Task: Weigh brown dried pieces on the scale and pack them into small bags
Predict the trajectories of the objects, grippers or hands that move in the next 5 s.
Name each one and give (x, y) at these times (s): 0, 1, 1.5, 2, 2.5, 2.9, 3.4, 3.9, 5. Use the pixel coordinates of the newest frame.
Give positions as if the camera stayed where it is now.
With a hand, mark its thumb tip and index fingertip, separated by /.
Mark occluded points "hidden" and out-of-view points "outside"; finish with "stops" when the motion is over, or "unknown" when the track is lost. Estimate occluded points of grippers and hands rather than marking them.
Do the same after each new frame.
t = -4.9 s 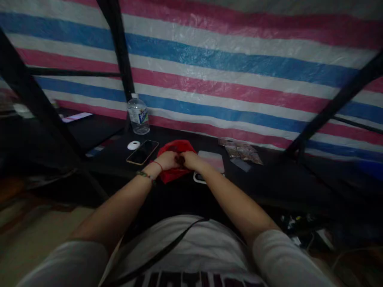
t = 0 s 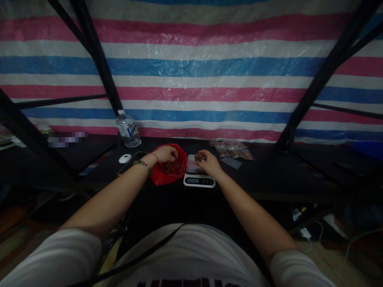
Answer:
left hand: (174, 160)/(177, 159) (195, 155)/(200, 156) (200, 157)/(204, 161) (198, 155)/(207, 156) (196, 153)/(203, 150) (170, 163)/(176, 165) (176, 169)/(181, 168) (176, 167)/(179, 167) (189, 157)/(192, 156)
right hand: (196, 162)/(197, 153) (197, 162)/(199, 156) (198, 163)/(199, 157) (198, 163)/(200, 156) (201, 163)/(202, 155) (202, 164)/(204, 155) (206, 157)/(207, 157) (202, 167)/(203, 169) (205, 159)/(206, 151)

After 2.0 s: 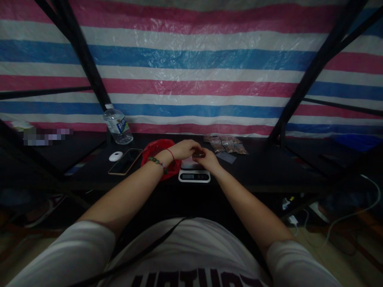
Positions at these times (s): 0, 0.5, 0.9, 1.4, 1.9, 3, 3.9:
left hand: (193, 151)/(202, 152) (191, 149)/(198, 146) (164, 160)/(170, 162) (171, 166)/(175, 164) (171, 164)/(174, 164) (184, 153)/(187, 152) (198, 153)/(201, 154)
right hand: (193, 159)/(195, 152) (196, 159)/(197, 151) (197, 160)/(199, 151) (201, 153)/(202, 153) (197, 163)/(198, 165) (199, 155)/(201, 147) (197, 160)/(198, 152)

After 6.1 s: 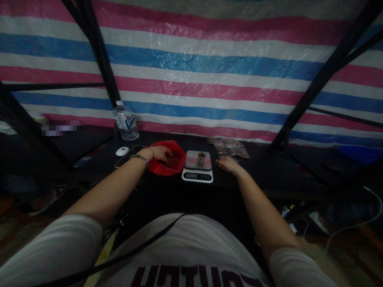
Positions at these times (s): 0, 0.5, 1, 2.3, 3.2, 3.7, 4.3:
left hand: (166, 163)/(172, 160) (170, 161)/(172, 160) (169, 158)/(172, 158) (201, 155)/(203, 154) (201, 153)/(204, 153) (201, 153)/(205, 154) (192, 148)/(198, 147)

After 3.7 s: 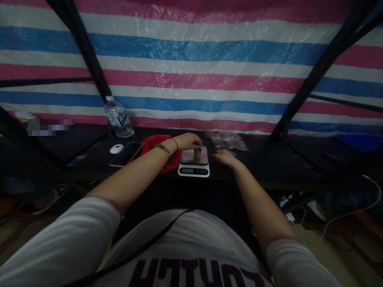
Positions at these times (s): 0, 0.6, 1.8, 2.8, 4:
small clear plastic bag: (197, 154) (197, 154) (205, 150) stops
portion of brown dried pieces: (197, 154) (197, 154) (205, 149) stops
left hand: (197, 148)/(201, 149) (188, 143)/(194, 142) (194, 155)/(198, 156) (192, 156)/(194, 154) (161, 157)/(165, 157)
right hand: (213, 155)/(216, 160) (213, 150)/(214, 154) (204, 151)/(208, 138) (219, 162)/(219, 161) (202, 149)/(207, 139)

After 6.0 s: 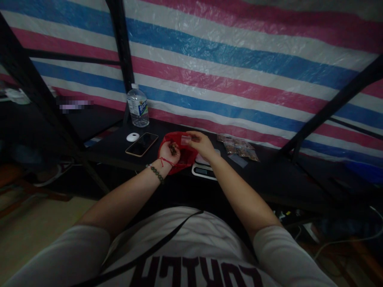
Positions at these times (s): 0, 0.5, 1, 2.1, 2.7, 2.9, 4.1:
small clear plastic bag: (186, 140) (226, 147) (230, 151) (217, 155) (214, 156) (213, 156) (232, 154)
left hand: (173, 142)/(173, 141) (174, 137)/(172, 140) (182, 138)/(179, 145) (181, 153)/(175, 155) (182, 152)/(177, 155) (183, 152)/(177, 155) (182, 152)/(184, 151)
right hand: (185, 143)/(185, 134) (229, 143)/(225, 142) (231, 153)/(230, 145) (216, 153)/(220, 144) (212, 156)/(212, 147) (212, 156)/(211, 153) (231, 157)/(232, 156)

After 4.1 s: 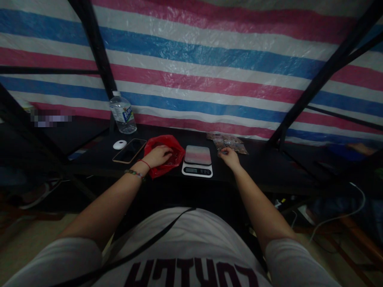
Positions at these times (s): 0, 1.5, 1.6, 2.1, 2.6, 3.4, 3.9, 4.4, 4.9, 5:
handful of brown dried pieces: (169, 155) (191, 151) (196, 154) stops
pinch of brown dried pieces: hidden hidden hidden hidden hidden hidden hidden (169, 155) (192, 154) (196, 152)
left hand: (171, 154)/(173, 153) (189, 154)/(193, 154) (195, 155)/(198, 155) (199, 157)/(201, 154) (183, 148)/(187, 147) (181, 154)/(179, 156) (167, 161)/(169, 161) (166, 160)/(168, 159) (189, 155)/(192, 155) (195, 155)/(196, 155)
right hand: (220, 154)/(221, 152) (219, 154)/(220, 152) (219, 154)/(220, 152) (218, 153)/(220, 149) (218, 151)/(220, 146) (211, 167)/(216, 170) (210, 171)/(214, 174) stops

